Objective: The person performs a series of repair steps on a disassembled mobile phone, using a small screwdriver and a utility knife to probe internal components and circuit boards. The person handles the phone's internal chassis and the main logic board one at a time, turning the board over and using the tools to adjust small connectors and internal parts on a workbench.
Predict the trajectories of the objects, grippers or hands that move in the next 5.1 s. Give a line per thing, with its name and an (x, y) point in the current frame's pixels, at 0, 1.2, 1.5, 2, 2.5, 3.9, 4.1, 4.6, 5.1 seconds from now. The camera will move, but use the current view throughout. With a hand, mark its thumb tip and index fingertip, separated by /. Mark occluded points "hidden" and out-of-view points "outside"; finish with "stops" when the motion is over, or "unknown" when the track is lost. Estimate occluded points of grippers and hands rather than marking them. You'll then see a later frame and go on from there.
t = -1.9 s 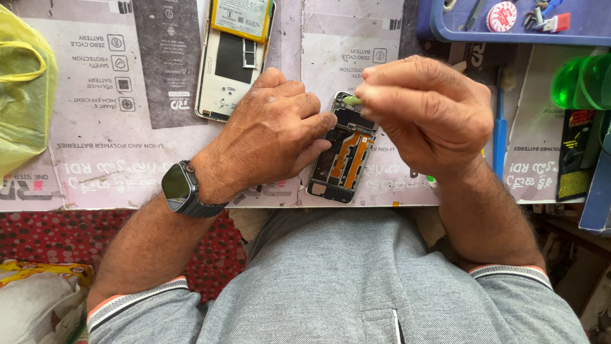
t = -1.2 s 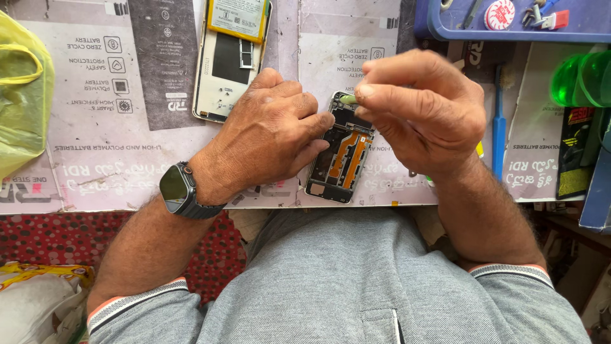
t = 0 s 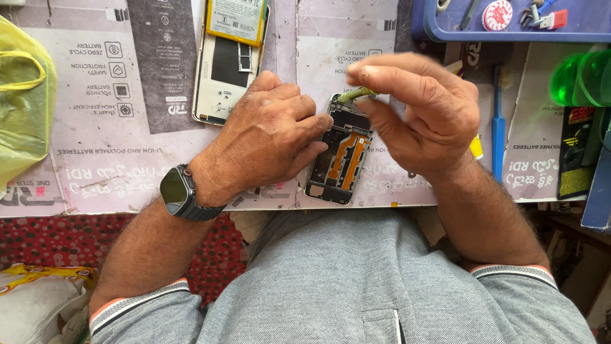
green precision screwdriver: (361, 92) (363, 89) (368, 90) (366, 89) (366, 89) (409, 84) (413, 82) (444, 73) (419, 115)
opened phone chassis with orange flex cables: (341, 150) (341, 150) (341, 149) (341, 149) (340, 150) (341, 158) (341, 158) (348, 153) (343, 135)
left hand: (321, 150)/(325, 126) (321, 149)/(325, 123) (322, 149)/(326, 123) (321, 149)/(325, 125) (320, 150)/(324, 125) (220, 82)/(204, 103) (230, 86)/(208, 108) (332, 123)/(341, 87) (334, 119)/(343, 79)
right hand: (355, 108)/(369, 80) (361, 93)/(377, 71) (363, 92)/(384, 71) (362, 92)/(382, 71) (364, 92)/(384, 71) (425, 87)/(478, 51) (429, 86)/(483, 48) (445, 78)/(513, 39) (426, 130)/(467, 113)

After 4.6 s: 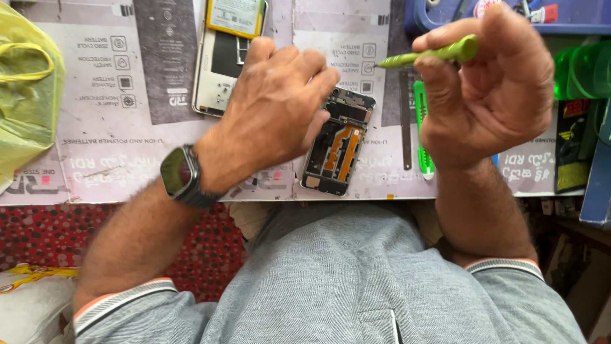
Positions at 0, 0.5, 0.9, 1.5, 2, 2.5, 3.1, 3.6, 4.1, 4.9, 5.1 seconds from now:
green precision screwdriver: (426, 56) (405, 100) (401, 92) (381, 123) (385, 133) (380, 137) (374, 129) (374, 127) (379, 132) (364, 125) (364, 125)
opened phone chassis with orange flex cables: (338, 141) (333, 125) (333, 114) (335, 119) (340, 126) (341, 135) (338, 123) (338, 120) (340, 119) (334, 107) (334, 107)
left hand: (323, 114)/(330, 77) (325, 109)/(333, 70) (326, 106)/(330, 65) (334, 104)/(334, 70) (344, 90)/(349, 71) (347, 95)/(353, 79) (340, 88)/(348, 69) (341, 87)/(348, 70) (324, 88)/(347, 55) (324, 88)/(340, 37) (325, 89)/(341, 38)
right hand: (428, 61)/(491, 19) (412, 115)/(449, 96) (411, 104)/(445, 88) (368, 128)/(377, 111) (372, 132)/(369, 111) (371, 138)/(366, 116) (368, 132)/(359, 107) (368, 131)/(359, 107) (368, 125)/(364, 110) (353, 127)/(350, 104) (351, 124)/(349, 103)

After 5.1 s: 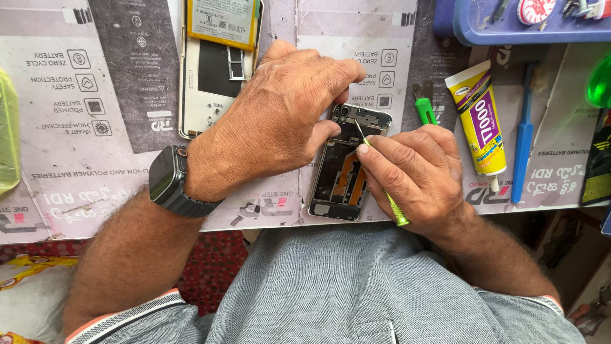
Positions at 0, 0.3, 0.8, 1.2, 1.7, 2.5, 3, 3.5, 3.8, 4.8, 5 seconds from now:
green precision screwdriver: (379, 171) (375, 170) (372, 167) (370, 168) (371, 168) (371, 167) (402, 177) (407, 139) (409, 139) (406, 163) (404, 162)
left hand: (337, 126)/(361, 77) (339, 127)/(362, 85) (343, 125)/(360, 102) (344, 127)/(361, 102) (346, 127)/(362, 104) (349, 120)/(361, 103) (345, 126)/(362, 98) (344, 127)/(367, 83) (342, 129)/(366, 82) (342, 131)/(365, 91) (343, 129)/(367, 91)
right hand: (363, 164)/(364, 149) (363, 166)/(358, 150) (364, 177)/(356, 150) (364, 172)/(354, 152) (365, 171)/(356, 151) (364, 172)/(355, 149) (379, 154)/(379, 151) (381, 133)/(394, 125) (383, 133)/(395, 125) (401, 163)/(392, 149) (396, 161)/(389, 149)

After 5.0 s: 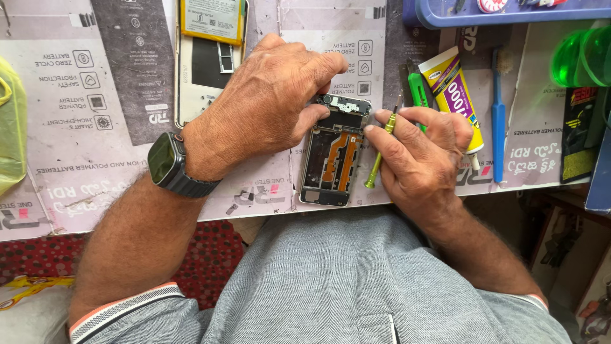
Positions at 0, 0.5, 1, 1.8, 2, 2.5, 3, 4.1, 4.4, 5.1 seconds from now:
green precision screwdriver: (386, 140) (382, 140) (382, 138) (387, 136) (390, 134) (383, 136) (402, 156) (444, 137) (452, 134) (430, 124)
opened phone chassis with orange flex cables: (334, 151) (335, 150) (333, 153) (333, 149) (333, 149) (333, 149) (333, 149) (340, 136) (339, 136) (341, 143)
black logic board cover with camera ring: (344, 104) (345, 104) (334, 104) (304, 46) (222, 49) (206, 70) (185, 72) stops
left hand: (326, 111)/(342, 71) (325, 112)/(343, 68) (326, 106)/(329, 93) (265, 67)/(267, 61) (175, 59)/(185, 60) (169, 88)/(174, 88) (295, 140)/(266, 124) (327, 124)/(313, 102) (323, 128)/(310, 105) (322, 135)/(313, 113)
right hand: (379, 142)/(370, 128) (377, 138)/(368, 125) (379, 136)/(369, 124) (388, 134)/(376, 121) (377, 127)/(375, 119) (372, 130)/(367, 124) (373, 153)/(387, 127) (416, 138)/(491, 118) (426, 137)/(530, 124) (398, 130)/(481, 107)

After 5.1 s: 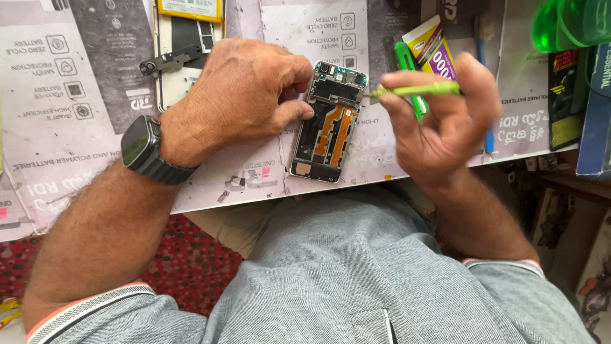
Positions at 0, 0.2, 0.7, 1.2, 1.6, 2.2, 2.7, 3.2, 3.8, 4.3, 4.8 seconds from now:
green precision screwdriver: (415, 90) (402, 85) (418, 76) (409, 86) (409, 82) (410, 81) (405, 84) (407, 85) (380, 77) (348, 74) (347, 74)
opened phone chassis with orange flex cables: (328, 122) (327, 122) (324, 111) (324, 111) (323, 110) (324, 112) (324, 112) (325, 111) (321, 114) stops
left hand: (309, 114)/(298, 92) (309, 114)/(301, 90) (306, 105)/(295, 80) stops
right hand: (384, 102)/(463, 63) (373, 95)/(441, 55) (400, 93)/(480, 43) (392, 94)/(458, 49) (395, 95)/(459, 47) (394, 93)/(460, 46) (386, 95)/(447, 49) (391, 97)/(452, 51) (369, 89)/(424, 39) (344, 90)/(383, 44) (342, 88)/(378, 41)

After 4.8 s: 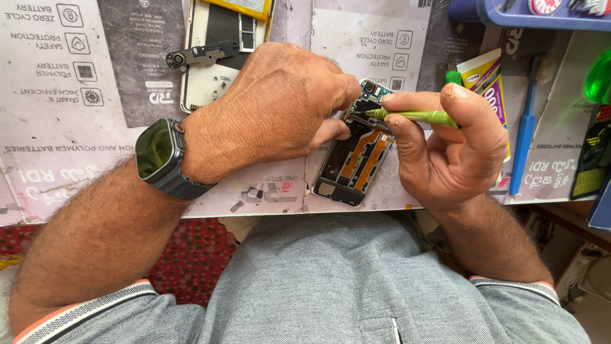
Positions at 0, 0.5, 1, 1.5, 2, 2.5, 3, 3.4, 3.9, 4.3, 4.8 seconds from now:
green precision screwdriver: (407, 116) (410, 116) (405, 118) (404, 117) (387, 121) (397, 121) (397, 117) (404, 125) (393, 136) (389, 143) (388, 140)
right hand: (394, 124)/(457, 96) (399, 124)/(458, 99) (394, 126)/(447, 95) (395, 124)/(450, 96) (392, 135)/(425, 112) (389, 121)/(439, 113) (384, 140)/(423, 117) (391, 147)/(426, 127) (383, 152)/(411, 140) (377, 159)/(407, 145) (385, 154)/(411, 136)

